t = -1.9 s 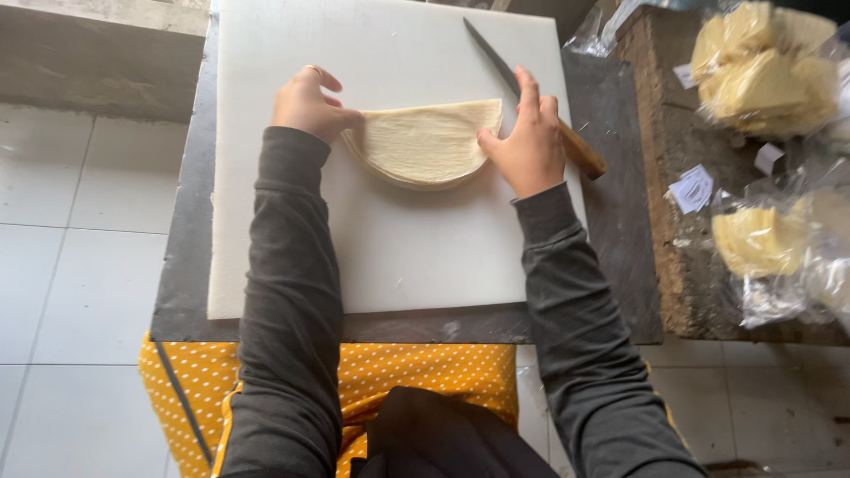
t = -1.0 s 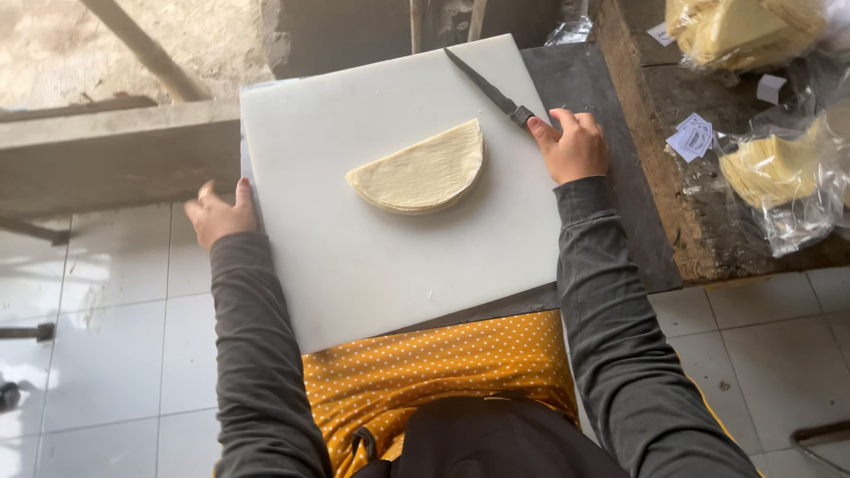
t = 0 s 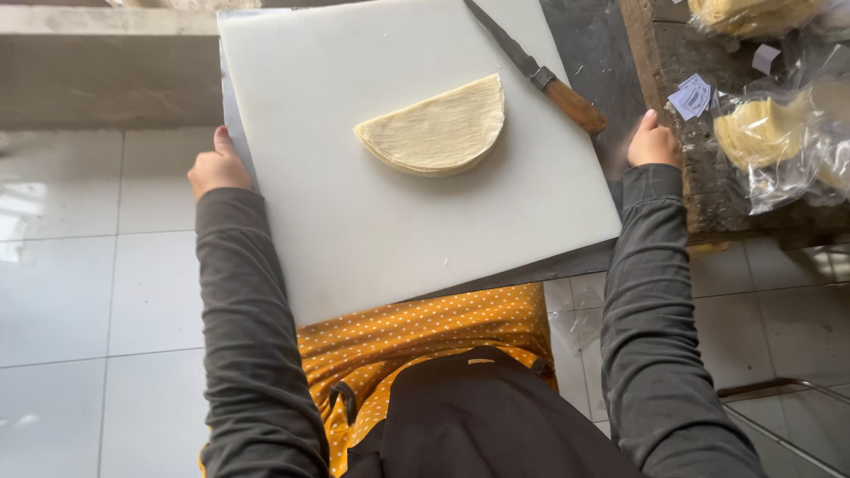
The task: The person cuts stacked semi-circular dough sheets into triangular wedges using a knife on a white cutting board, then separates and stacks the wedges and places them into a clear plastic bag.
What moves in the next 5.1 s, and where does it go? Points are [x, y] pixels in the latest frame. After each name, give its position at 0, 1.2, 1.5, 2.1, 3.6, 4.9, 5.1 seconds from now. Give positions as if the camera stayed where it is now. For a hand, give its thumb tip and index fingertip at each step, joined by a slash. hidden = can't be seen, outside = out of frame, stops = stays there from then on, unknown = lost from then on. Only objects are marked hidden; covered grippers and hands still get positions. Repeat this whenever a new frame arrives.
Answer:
knife with wooden handle: [538, 73] [538, 73] [538, 73] [538, 73] [538, 73] [635, 124] [514, 144]
main stack of dough sheets: [433, 129] [427, 141] [428, 150] [425, 137] [421, 155] [428, 164] [428, 164]
left hand: [218, 123]/[226, 163] [388, 145]/[357, 141] [384, 149]/[360, 142] [407, 132]/[391, 110] [390, 145]/[360, 110] [353, 132]/[328, 111] [409, 182]/[392, 154]
right hand: [653, 104]/[651, 132] [465, 130]/[448, 96] [464, 140]/[448, 104] [451, 144]/[436, 123] [449, 169]/[463, 108] [593, 186]/[606, 186] [527, 225]/[531, 217]

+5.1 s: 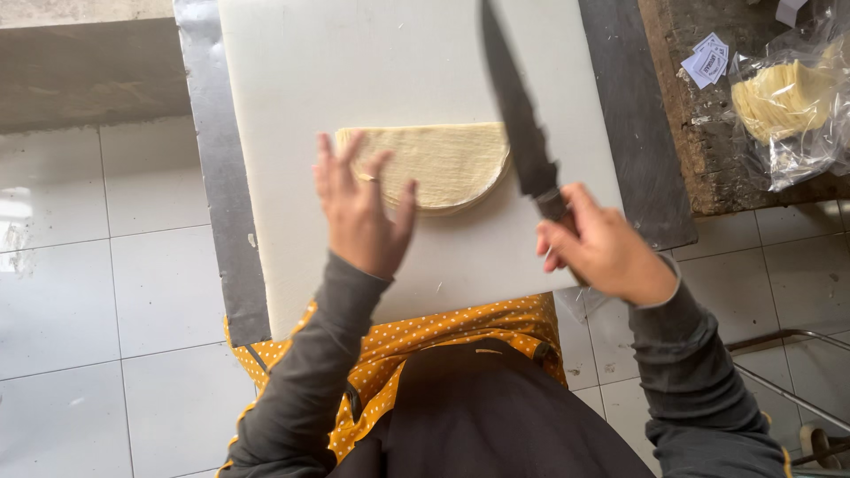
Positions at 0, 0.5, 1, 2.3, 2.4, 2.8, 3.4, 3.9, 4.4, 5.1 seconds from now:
knife with wooden handle: [531, 153] [496, 180] [494, 179] [491, 188] [492, 188] [491, 190] [491, 205] [475, 196] [454, 177] [607, 302]
main stack of dough sheets: [425, 163] [420, 147] [418, 146] [418, 150] [419, 150] [418, 149] [421, 158] [418, 154] [414, 146] [421, 160]
left hand: [409, 182]/[387, 152] [452, 219]/[457, 176] [456, 223]/[465, 180] [456, 221]/[465, 180] [456, 221]/[465, 180] [457, 221]/[465, 177] [454, 168]/[416, 123] [453, 166]/[415, 121] [450, 162]/[412, 117] [440, 148]/[405, 109]
right hand: [543, 223]/[545, 212] [514, 236]/[525, 200] [513, 241]/[525, 202] [514, 245]/[528, 210] [516, 247]/[531, 208] [533, 243]/[532, 199] [536, 244]/[532, 204] [527, 237]/[530, 206] [503, 209]/[504, 178] [671, 345]/[657, 305]

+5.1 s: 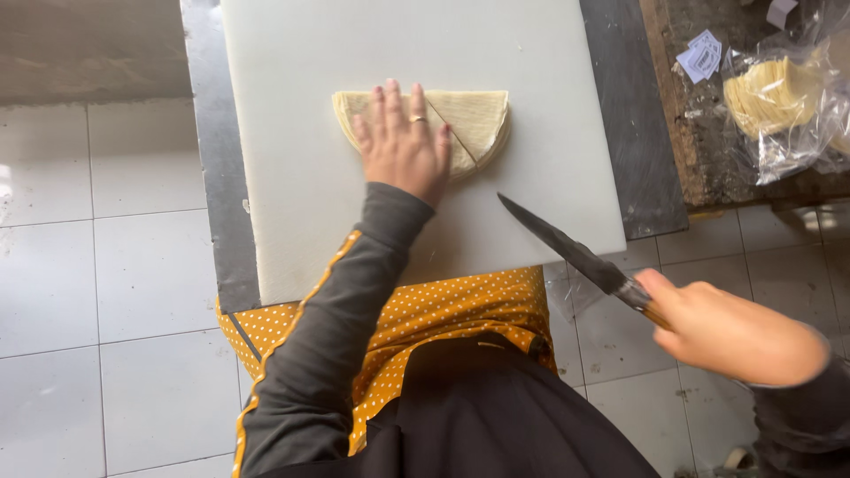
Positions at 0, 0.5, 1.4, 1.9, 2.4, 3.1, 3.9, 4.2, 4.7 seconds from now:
white cutting board: [420, 117] [423, 122] [449, 117] stops
knife with wooden handle: [598, 272] [673, 139] [510, 171] [507, 191] [502, 192] [506, 189] [509, 190] [509, 191] [502, 196]
main stack of dough sheets: [422, 131] [484, 139] stops
left hand: [441, 124]/[409, 85] [334, 124]/[296, 74] [479, 227]/[446, 187] [402, 123]/[400, 104] [445, 157]/[440, 129] [445, 163]/[441, 132] [396, 120]/[398, 109] [459, 175]/[456, 141] [434, 146]/[434, 132]
right hand: [658, 323]/[645, 285] [586, 191]/[599, 172] [529, 225]/[545, 202] [525, 247]/[544, 224] [518, 249]/[537, 220] [529, 246]/[546, 218] [534, 247]/[553, 222] [531, 248]/[550, 226] [523, 250]/[541, 221]

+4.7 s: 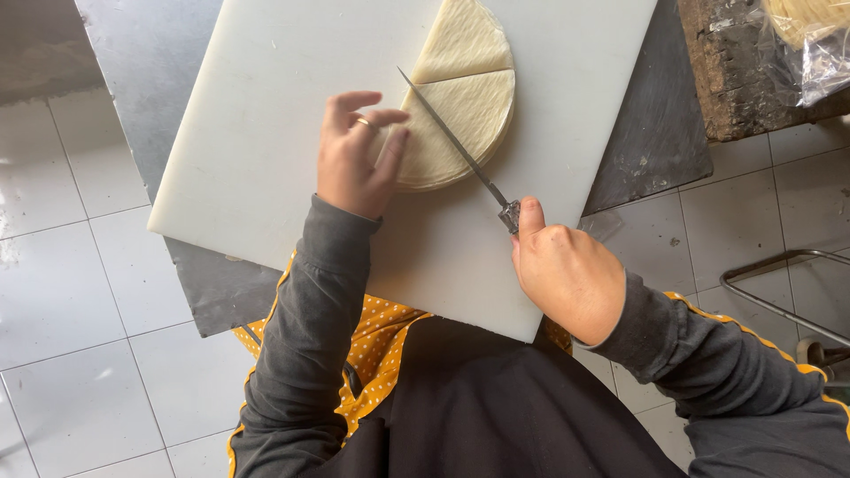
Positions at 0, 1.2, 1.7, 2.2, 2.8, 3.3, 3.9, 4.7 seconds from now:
knife with wooden handle: [489, 186] [462, 189] [469, 206] [683, 206] [621, 2] [616, 7] stops
main stack of dough sheets: [458, 122] [460, 118] [470, 124] [482, 146] stops
triangular dough wedge stack: hidden hidden hidden [440, 154] [417, 158] [489, 100] [492, 86] [521, 101]
left hand: [404, 133]/[401, 116] [448, 152]/[408, 102] [451, 142]/[411, 93] [435, 129]/[395, 93] [429, 132]/[412, 114] [482, 88]/[457, 53] [464, 76]/[442, 48] [450, 131]/[461, 66]
right hand: [518, 243]/[537, 205] [525, 227]/[526, 199] [524, 218]/[524, 190] [688, 258]/[704, 225] [602, 40]/outside [518, 108]/outside [539, 65]/outside [562, 60]/outside

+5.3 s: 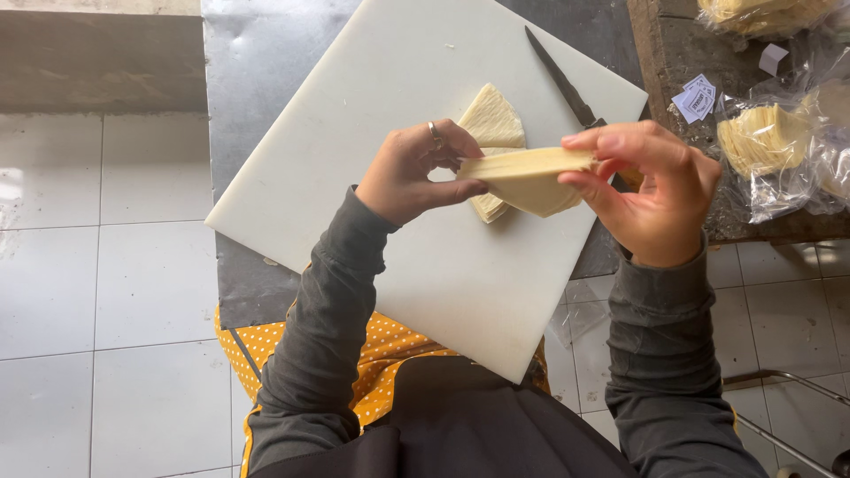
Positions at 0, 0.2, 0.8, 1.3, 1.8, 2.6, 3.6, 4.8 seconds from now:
triangular dough wedge stack: [534, 177] [520, 168] [491, 166] [495, 159] [496, 172] stops
triangular dough wedge stack: [493, 119] [493, 119] [493, 119] [493, 119] [485, 130] [523, 87] [518, 157] [494, 235]
left hand: [482, 189]/[475, 159] [476, 160]/[471, 144] [464, 143]/[451, 141] [463, 148]/[445, 141] [414, 104]/[404, 109] [449, 114]/[430, 106] [496, 127]/[494, 104] [484, 242]/[491, 212]
right hand: [562, 176]/[607, 133] [555, 136]/[592, 96] [518, 145]/[531, 131] [517, 145]/[534, 138] [504, 133]/[462, 115] [530, 106]/[523, 71] [550, 143]/[534, 120] [513, 229]/[506, 186]

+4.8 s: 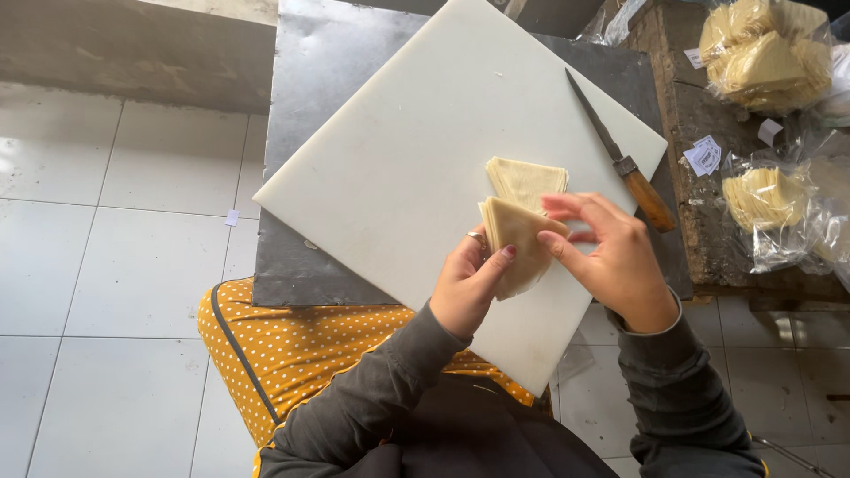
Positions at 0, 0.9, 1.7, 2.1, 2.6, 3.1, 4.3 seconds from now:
triangular dough wedge stack: [521, 243] [535, 269] [542, 279] [537, 279] [555, 234] [563, 164] [545, 287]
left hand: [510, 249]/[518, 223] [500, 242]/[536, 241] [512, 241]/[549, 242] [531, 286]/[538, 257] [531, 223]/[530, 198] [515, 159]/[519, 137] [529, 295]/[539, 262]
right hand: [542, 238]/[539, 197] [557, 280]/[568, 263] [543, 255]/[543, 232] [530, 260]/[555, 209] [562, 245]/[567, 216] [594, 158]/[612, 122] [546, 294]/[554, 265]

